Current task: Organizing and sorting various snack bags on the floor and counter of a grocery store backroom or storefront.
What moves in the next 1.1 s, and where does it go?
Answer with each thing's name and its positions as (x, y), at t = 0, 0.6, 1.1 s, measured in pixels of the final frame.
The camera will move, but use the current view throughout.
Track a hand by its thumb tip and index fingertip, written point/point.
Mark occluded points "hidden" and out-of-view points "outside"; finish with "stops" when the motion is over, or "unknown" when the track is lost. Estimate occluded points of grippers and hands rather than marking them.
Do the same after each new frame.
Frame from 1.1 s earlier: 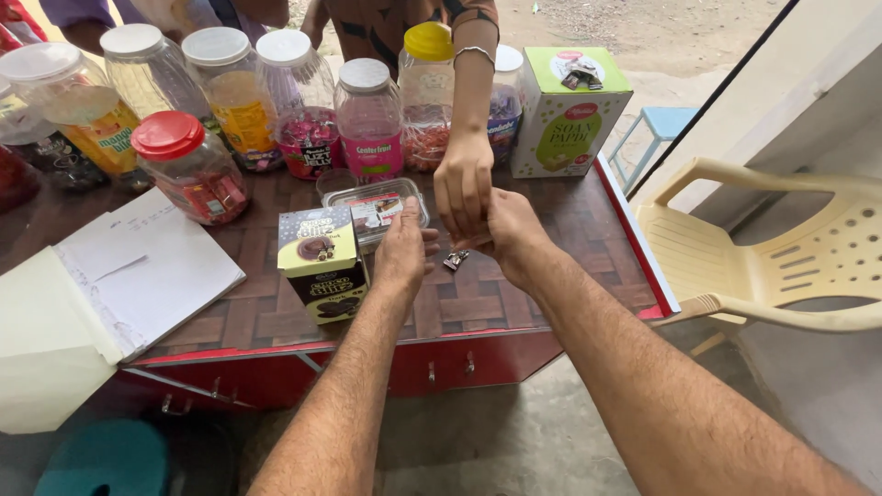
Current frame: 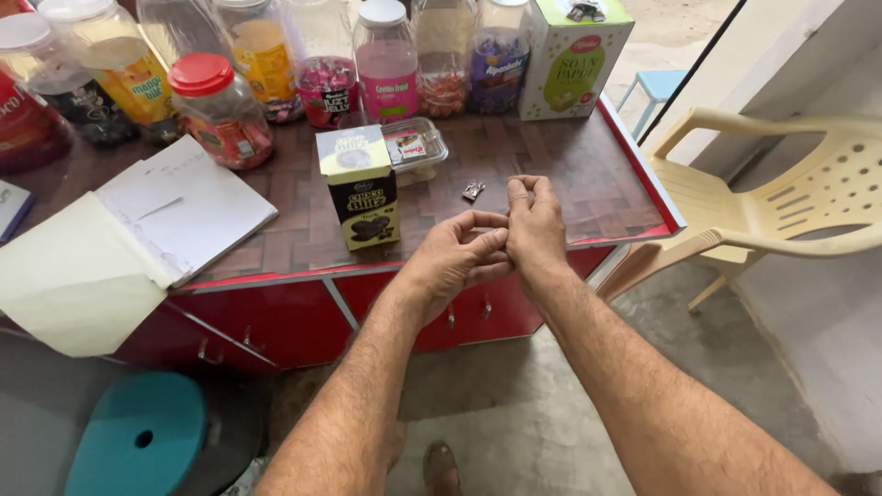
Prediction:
folded banknote: hidden (474, 328) (464, 425)
left hand: (502, 228)/(507, 225) (457, 342)/(453, 328) (455, 436)/(451, 420)
right hand: (515, 178)/(513, 184) (490, 321)/(495, 304) (474, 426)/(465, 419)

